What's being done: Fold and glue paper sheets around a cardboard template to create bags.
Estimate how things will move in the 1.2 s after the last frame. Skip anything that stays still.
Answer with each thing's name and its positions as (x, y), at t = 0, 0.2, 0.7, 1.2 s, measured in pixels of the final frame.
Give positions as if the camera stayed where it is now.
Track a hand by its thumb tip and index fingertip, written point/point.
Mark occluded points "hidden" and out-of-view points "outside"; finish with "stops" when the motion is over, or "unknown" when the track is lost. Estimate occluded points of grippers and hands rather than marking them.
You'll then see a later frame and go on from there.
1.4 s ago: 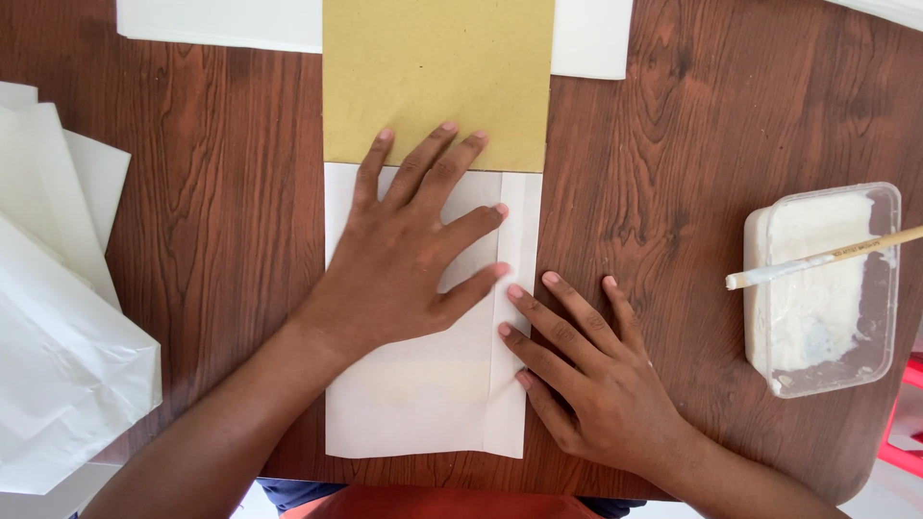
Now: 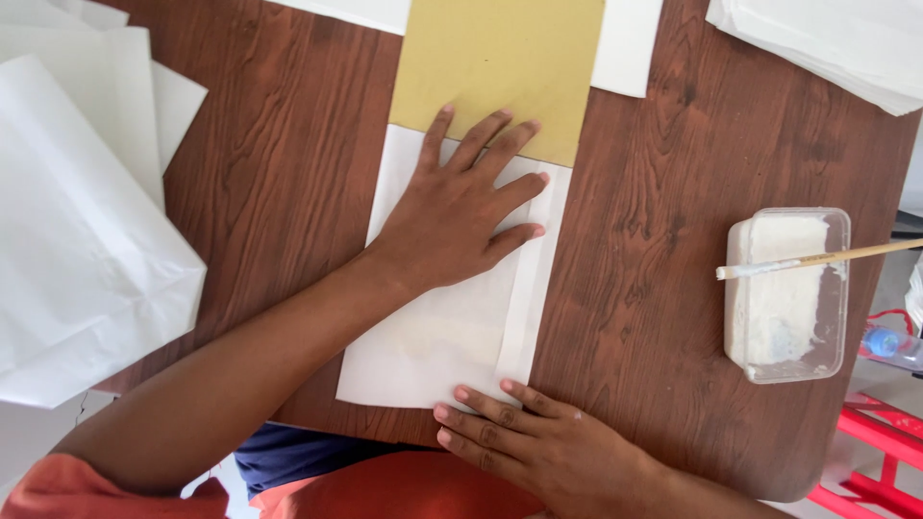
right hand: (493, 509)/(441, 435) (426, 493)/(386, 383) outside/(339, 455) (517, 363)/(492, 335)

